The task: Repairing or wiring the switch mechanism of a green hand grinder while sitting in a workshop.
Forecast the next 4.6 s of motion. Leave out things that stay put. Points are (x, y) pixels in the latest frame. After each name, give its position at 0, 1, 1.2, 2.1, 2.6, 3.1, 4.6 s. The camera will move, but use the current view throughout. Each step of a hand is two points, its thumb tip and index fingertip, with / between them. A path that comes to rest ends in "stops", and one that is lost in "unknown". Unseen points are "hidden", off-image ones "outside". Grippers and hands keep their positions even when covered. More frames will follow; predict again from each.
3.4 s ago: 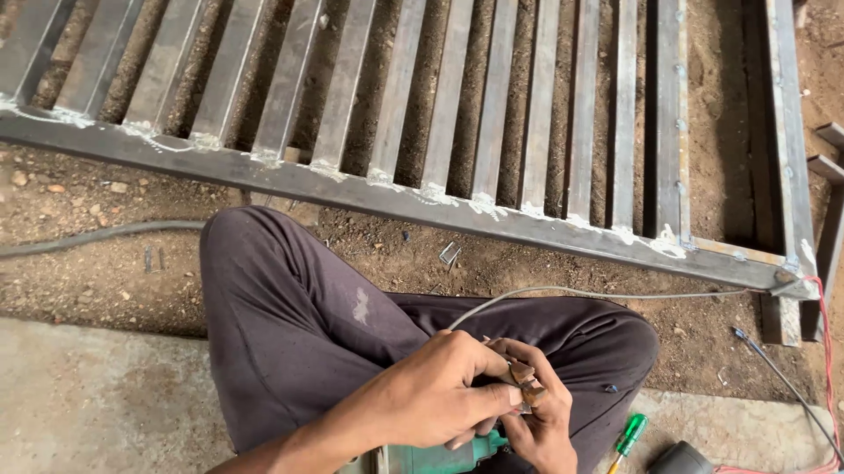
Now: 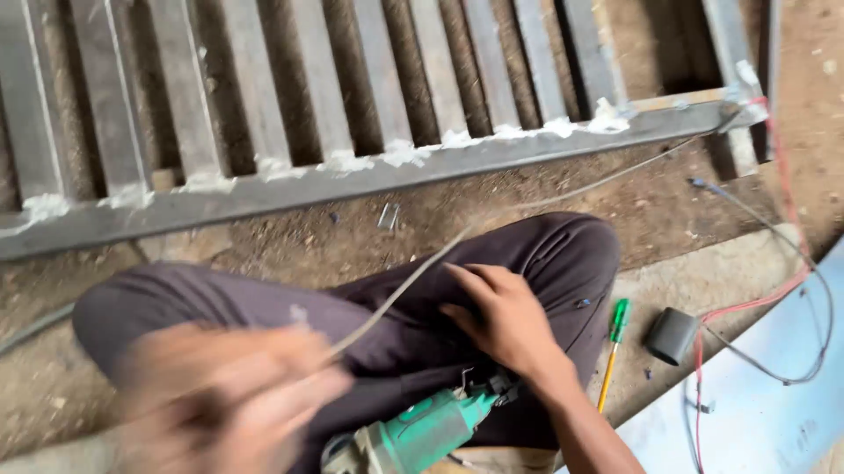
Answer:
green angle grinder: (415, 433) (415, 433) (419, 444) (411, 445) (414, 455) (458, 417) (398, 424)
grey power cable: (462, 237) (421, 350) (452, 347) (545, 346) (487, 325) hidden (637, 384)
left hand: (380, 367)/(373, 352) (201, 394)/(210, 388) (277, 379)/(287, 376) (451, 368)/(456, 360) (645, 359)/(658, 323) (492, 394)/(474, 352) (486, 424)/(491, 407)
right hand: (453, 310)/(458, 265) (590, 341)/(592, 327) (518, 398)/(518, 383) (482, 405)/(481, 392) (586, 360)/(585, 343) unknown

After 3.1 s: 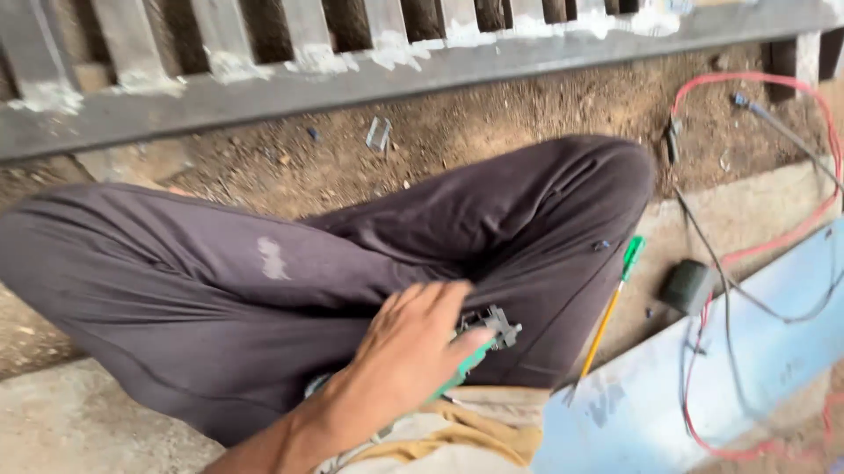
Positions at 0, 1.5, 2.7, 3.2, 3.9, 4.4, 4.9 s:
green angle grinder: (455, 369) (380, 393) stops
grey power cable: hidden (690, 351) (712, 349) (710, 353) (688, 356) (678, 374) (545, 264)
left hand: (496, 335)/(477, 286) (490, 380)/(495, 359) (488, 404)/(455, 449) (501, 431)/(459, 421) (515, 435)/(482, 420) (518, 332)/(494, 329) outside/(502, 473)

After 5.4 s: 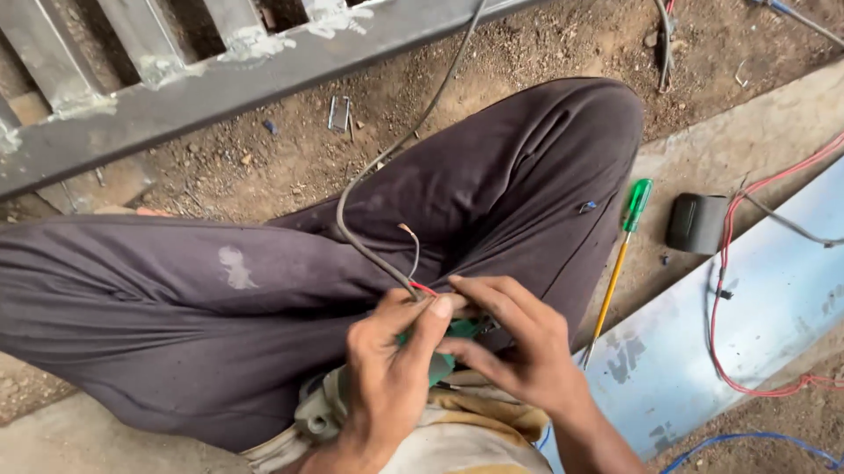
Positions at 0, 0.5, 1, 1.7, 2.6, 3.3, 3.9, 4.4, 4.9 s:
green angle grinder: (429, 366) (429, 366) (406, 401) (405, 404) (407, 411) (403, 384) (407, 377) (418, 370) (416, 367)
grey power cable: (369, 166) (399, 163) (397, 151) (401, 160) (398, 162) (374, 159) (374, 166) (394, 168) (394, 166)
left hand: (442, 308)/(454, 300) (464, 315)/(452, 301) (507, 352)/(508, 331) (506, 349)/(508, 329) (500, 357)/(501, 332) (465, 321)/(463, 308) (467, 321)/(462, 312) (465, 321)/(471, 309) (456, 316)/(475, 309)
right hand: (451, 339)/(460, 281) (498, 314)/(510, 306) (547, 338)/(544, 327) (537, 329)/(545, 323) (535, 333)/(547, 315) (513, 328)/(511, 315) (521, 326)/(521, 314) (510, 332)/(514, 313) (479, 346)/(496, 332)

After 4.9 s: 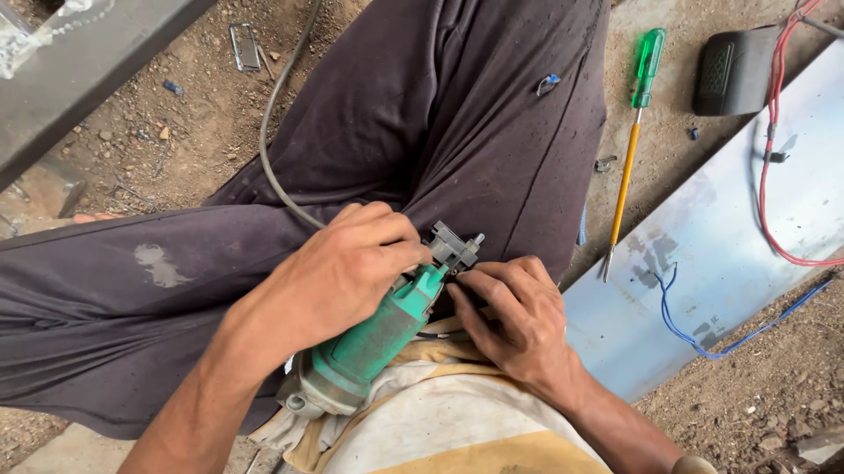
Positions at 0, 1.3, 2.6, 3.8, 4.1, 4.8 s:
green angle grinder: (373, 337) (382, 338) (397, 349) (441, 306) (389, 332) (399, 343)
grey power cable: (268, 112) (271, 121) (293, 94) (265, 106) (275, 90) (291, 84)
left hand: (407, 271)/(428, 257) (420, 276)/(410, 232) (453, 279)/(443, 263) (430, 274)/(420, 260) (434, 265)/(432, 248) (450, 265)/(440, 249)
right hand: (455, 291)/(465, 274) (459, 284)/(472, 280) (472, 287)/(476, 288) (479, 308)/(484, 303) (462, 300)/(464, 289) (473, 287)/(467, 293)

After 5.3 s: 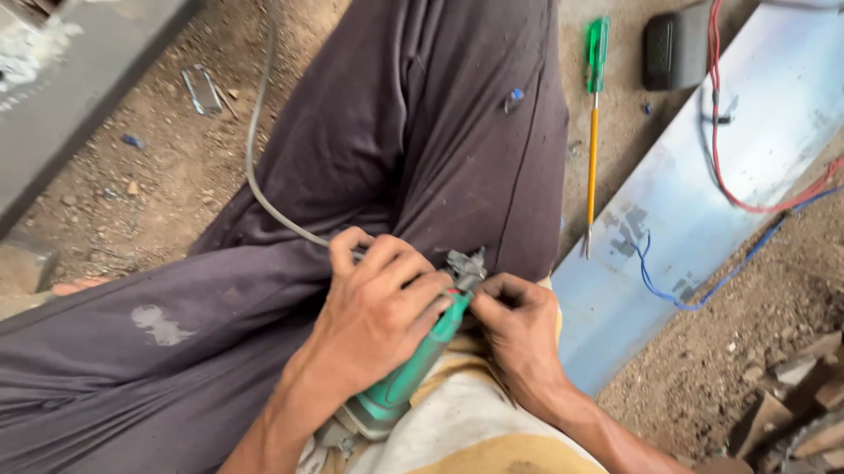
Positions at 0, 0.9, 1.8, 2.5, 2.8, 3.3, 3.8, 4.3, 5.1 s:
green angle grinder: (406, 367) (392, 380) (418, 359) (426, 358) (431, 346) (434, 350) (408, 381) (407, 388) (402, 376)
grey power cable: (252, 132) (244, 145) (245, 151) (246, 161) (249, 167) (237, 172) (232, 172) (233, 172) (241, 160)
left hand: (448, 305)/(446, 281) (433, 317)/(440, 298) (464, 331)/(454, 303) (433, 318)/(445, 266) (434, 316)/(421, 247) (435, 315)/(457, 261) (430, 318)/(411, 244) (420, 316)/(419, 244) (418, 328)/(432, 274)
right hand: (475, 294)/(472, 305) (465, 307)/(461, 304) (470, 308)/(473, 306) (477, 314)/(485, 284) (452, 302)/(448, 285) (444, 270)/(442, 262) (450, 292)/(465, 249) (466, 328)/(441, 296) (453, 327)/(454, 321)

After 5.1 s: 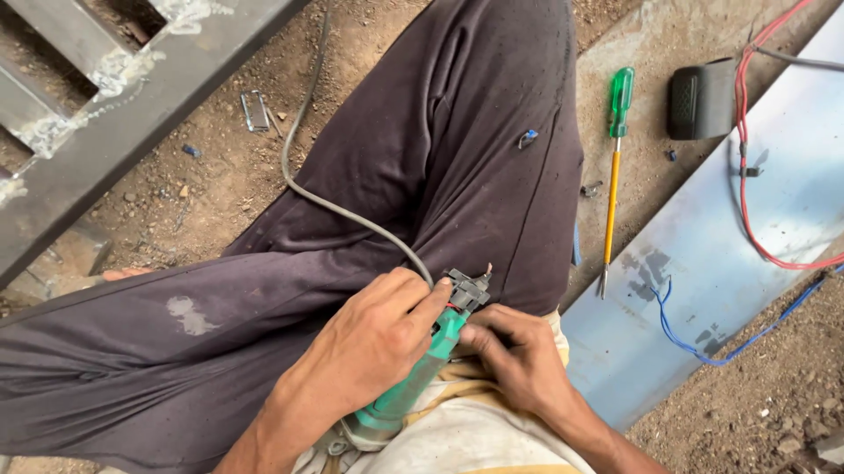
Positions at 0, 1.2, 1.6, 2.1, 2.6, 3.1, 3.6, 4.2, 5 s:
green angle grinder: (409, 375) (396, 356) (380, 361) (343, 365) (329, 362) (332, 360) (325, 363) (343, 362) (342, 367)
grey power cable: (285, 158) (271, 188) (252, 219) (233, 221) (245, 221) (245, 219) (244, 221) (234, 224) (234, 227)
left hand: (429, 329)/(447, 279) (462, 341)/(463, 293) (420, 315)/(415, 269) (433, 317)/(422, 279) (433, 298)/(432, 290) (432, 294)/(434, 287) (429, 291)/(433, 280) (422, 299)/(431, 291) (442, 300)/(437, 290)
right hand: (462, 334)/(464, 329) (485, 321)/(484, 328) (457, 300)/(462, 288) (470, 294)/(468, 274) (472, 280)/(466, 257) (456, 297)/(432, 272) (457, 287)/(422, 291) (490, 253)/(509, 258) (475, 272)/(479, 275)

